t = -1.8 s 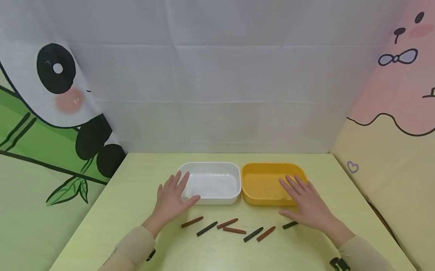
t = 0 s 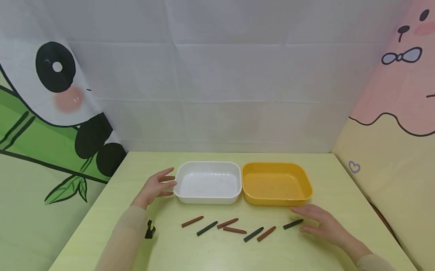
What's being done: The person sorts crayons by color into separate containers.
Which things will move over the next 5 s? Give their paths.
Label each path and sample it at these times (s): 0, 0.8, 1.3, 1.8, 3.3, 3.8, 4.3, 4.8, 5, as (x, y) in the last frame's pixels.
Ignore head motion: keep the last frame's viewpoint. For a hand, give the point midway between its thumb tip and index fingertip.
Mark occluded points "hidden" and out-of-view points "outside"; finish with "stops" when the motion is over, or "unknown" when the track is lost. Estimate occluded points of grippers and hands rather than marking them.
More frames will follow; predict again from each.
black crayon: (293, 224) (293, 224) (293, 224) (293, 225) (271, 200) (253, 193) (235, 187) (223, 179) (220, 178)
right hand: (288, 218) (285, 220) (284, 222) (284, 223) (266, 200) (247, 193) (228, 186) (216, 179) (213, 178)

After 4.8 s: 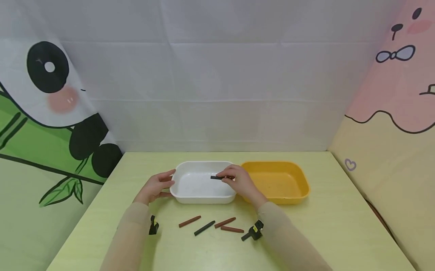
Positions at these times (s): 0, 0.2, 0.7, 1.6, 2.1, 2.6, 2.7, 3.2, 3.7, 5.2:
black crayon: (220, 178) (217, 177) (216, 178) (215, 186) stops
right hand: (213, 178) (211, 177) (209, 177) (209, 174) (212, 176) (223, 187) (227, 191) (241, 205) (241, 220) (242, 232)

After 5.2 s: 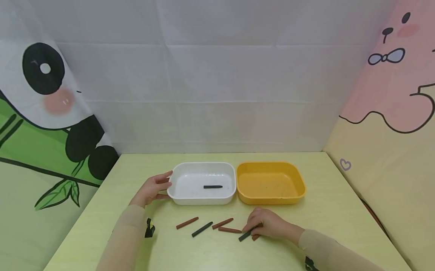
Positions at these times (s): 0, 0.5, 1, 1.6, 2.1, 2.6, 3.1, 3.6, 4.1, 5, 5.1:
black crayon: (248, 233) (244, 225) (237, 218) (231, 205) (225, 193) (220, 183) (214, 175) (213, 174) (213, 173) (214, 183) (214, 183)
right hand: (240, 232) (238, 224) (233, 216) (226, 205) (220, 193) (215, 183) (208, 175) (207, 173) stops

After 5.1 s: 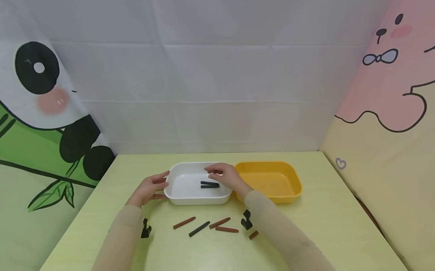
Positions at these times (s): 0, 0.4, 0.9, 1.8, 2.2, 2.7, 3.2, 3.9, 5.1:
black crayon: (199, 229) (199, 229) (199, 229) (199, 229) (199, 229) (200, 227) (200, 228) (201, 219) (209, 180)
right hand: (201, 172) (199, 176) (194, 186) (189, 215) (188, 224) (190, 228) (190, 230) (192, 221) (201, 180)

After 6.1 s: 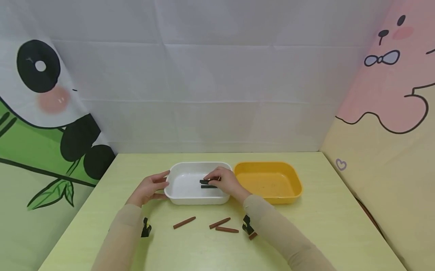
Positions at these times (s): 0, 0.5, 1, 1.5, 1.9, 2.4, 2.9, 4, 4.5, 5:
left hand: (164, 177) (164, 177) (164, 177) (164, 177) (164, 177) (164, 177) (164, 177) (164, 180) (162, 189) (161, 198)
right hand: (201, 180) (202, 175) (217, 172) (239, 175) (265, 167) (288, 162) (293, 165) (288, 174) stops

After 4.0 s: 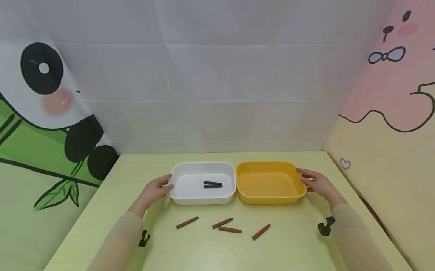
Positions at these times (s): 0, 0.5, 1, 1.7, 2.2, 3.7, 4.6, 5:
reddish-brown crayon: (188, 223) (188, 223) (188, 223) (188, 223) (188, 223) (199, 215) (225, 198) (241, 185)
left hand: (167, 180) (165, 189) (164, 198) (179, 214) (183, 217) (196, 214) (222, 197) (237, 185)

